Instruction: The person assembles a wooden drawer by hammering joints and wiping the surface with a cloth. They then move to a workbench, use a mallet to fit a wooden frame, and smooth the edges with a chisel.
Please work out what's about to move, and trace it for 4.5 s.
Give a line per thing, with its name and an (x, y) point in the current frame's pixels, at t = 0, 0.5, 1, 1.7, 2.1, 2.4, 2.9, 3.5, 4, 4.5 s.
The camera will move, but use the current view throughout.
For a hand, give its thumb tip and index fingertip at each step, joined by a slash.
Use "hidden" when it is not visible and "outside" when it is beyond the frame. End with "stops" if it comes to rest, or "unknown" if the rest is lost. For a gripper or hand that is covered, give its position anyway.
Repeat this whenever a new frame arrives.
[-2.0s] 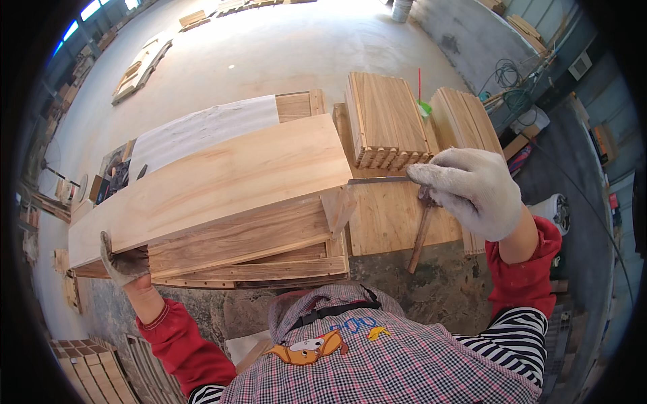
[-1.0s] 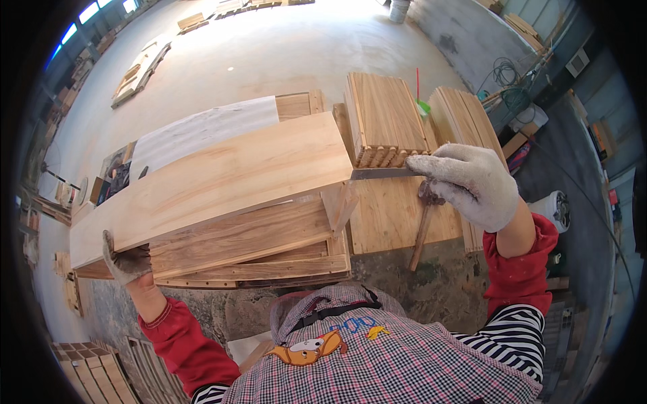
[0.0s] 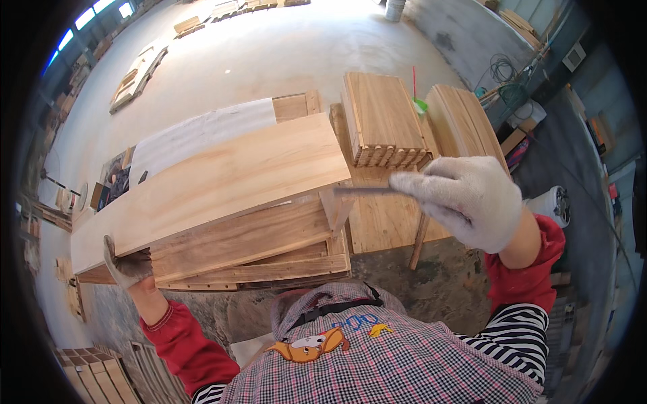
wooden drawer frame: (217, 199) (216, 200) (221, 201) (148, 240) (112, 252) (141, 225) (152, 214) (172, 219) (186, 219) (195, 214)
wood-handled chisel: (382, 191) (392, 181) (393, 189) (319, 241) (126, 272) (78, 276) (76, 278) (162, 256) stops
left hand: (107, 243)/(116, 225) (108, 246)/(115, 226) (109, 239)/(117, 225) (148, 250)/(148, 227) (86, 282)/(69, 280) (97, 268)/(84, 254) (97, 267)/(84, 254) (99, 269)/(89, 261) stops
right hand: (431, 198)/(402, 178) (442, 197)/(416, 171) (439, 216)/(417, 181) (322, 278)/(331, 224) (137, 287)/(117, 267) (91, 284)/(79, 274) (89, 285)/(80, 278) (168, 265)/(166, 255) stops

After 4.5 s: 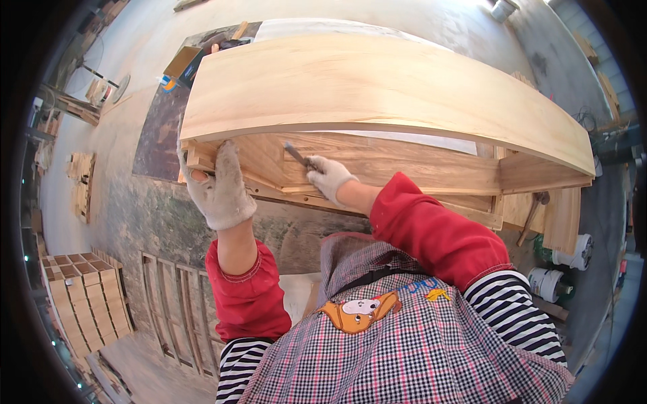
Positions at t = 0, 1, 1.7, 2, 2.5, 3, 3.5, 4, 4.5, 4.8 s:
wooden drawer frame: (384, 123) (372, 137) (372, 137) (396, 155) (393, 162) (373, 152) (373, 149) (389, 125) (413, 200) (412, 150)
wood-handled chisel: (303, 161) (393, 223) (420, 208) (498, 189) (506, 206) (519, 243) (524, 204) (590, 161) (598, 140) (588, 141)
left hand: (229, 149)/(202, 135) (333, 306)/(334, 315) (334, 297)/(328, 298) (367, 201)/(364, 190) (391, 175)/(377, 161) (357, 199)/(355, 190) (223, 164)/(227, 156) (218, 133)/(225, 112) (174, 204)/(170, 176) (158, 147)/(162, 123)
right hand: (312, 177)/(306, 164) (406, 238)/(396, 223) (436, 223)/(428, 209) (494, 195)/(497, 181) (504, 209)/(505, 199) (512, 242)/(516, 230) (534, 189)/(530, 188) (588, 171)/(581, 164) (588, 182)/(578, 179) (573, 165)/(565, 166)

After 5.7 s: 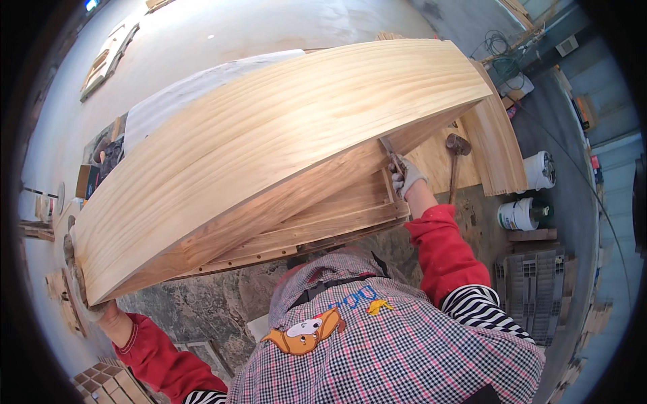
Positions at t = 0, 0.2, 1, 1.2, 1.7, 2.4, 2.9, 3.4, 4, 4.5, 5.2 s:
wooden drawer frame: (278, 167) (276, 171) (261, 176) (266, 174) (272, 171) (256, 171) (240, 182) (193, 198) (176, 210) (248, 172) (248, 174)
wood-handled chisel: (393, 159) (397, 166) (395, 153) (394, 151) (398, 153) hidden hidden hidden (192, 245) (347, 225) hidden
left hand: (76, 283)/(74, 263) (75, 280)/(71, 249) (81, 283)/(71, 246) (82, 283)/(71, 250) (84, 291)/(74, 268) (85, 290)/(74, 260) (85, 289)/(75, 255) (83, 280)/(77, 250) (78, 268)/(77, 242) (83, 284)/(74, 251) (117, 297)/(123, 277)
right hand: (400, 157)/(395, 160) (404, 166)/(398, 168) (400, 163)/(398, 147) (400, 160)/(396, 144) (407, 166)/(403, 149) (411, 171)/(406, 157) (410, 170)/(403, 156) (419, 173)/(410, 158) (210, 251)/(204, 234) (365, 230)/(356, 223) (435, 143)/(435, 138)

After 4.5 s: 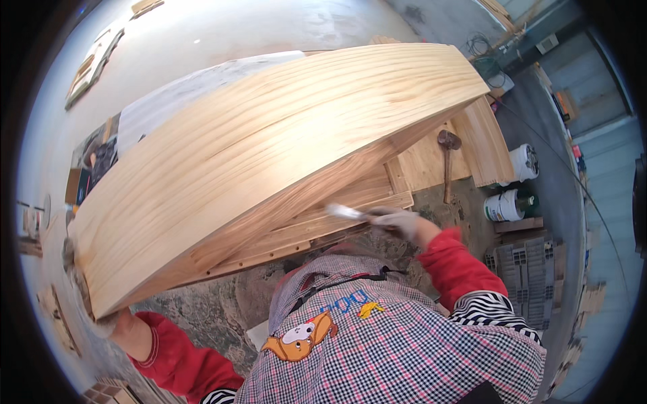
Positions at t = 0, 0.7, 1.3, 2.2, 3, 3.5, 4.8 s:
wooden drawer frame: (273, 162) (261, 168) (231, 165) (265, 170) (290, 165) (307, 151) (272, 168)
wood-handled chisel: (362, 216) hidden hidden (435, 162) stops
left hand: (81, 290)/(68, 251) (118, 305)/(123, 283) (114, 252)/(126, 235) (146, 224)/(140, 216) (278, 219)/(270, 199) (336, 220)/(325, 200) (342, 208)/(336, 198)
right hand: (377, 222)/(366, 217) (430, 141)/(429, 137) (427, 100)/(418, 97) (388, 161)/(393, 152) (413, 158)/(411, 156) (437, 190)/(433, 187) (408, 137)/(408, 123)

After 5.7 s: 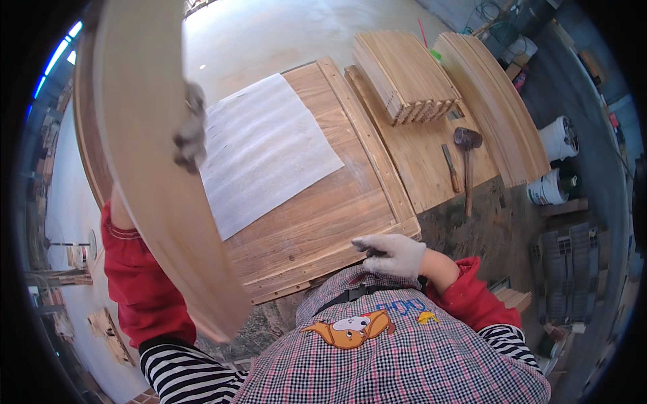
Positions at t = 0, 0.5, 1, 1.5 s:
wooden drawer frame: (152, 167) (279, 192) (281, 197) (287, 198)
left hand: (167, 107)/(193, 101) (282, 281)/(295, 268) (312, 271)/(309, 249) (319, 268)/(320, 250)
right hand: (368, 265)/(358, 241) (387, 259)/(381, 249) (399, 248)/(395, 239) (421, 232)/(413, 226)

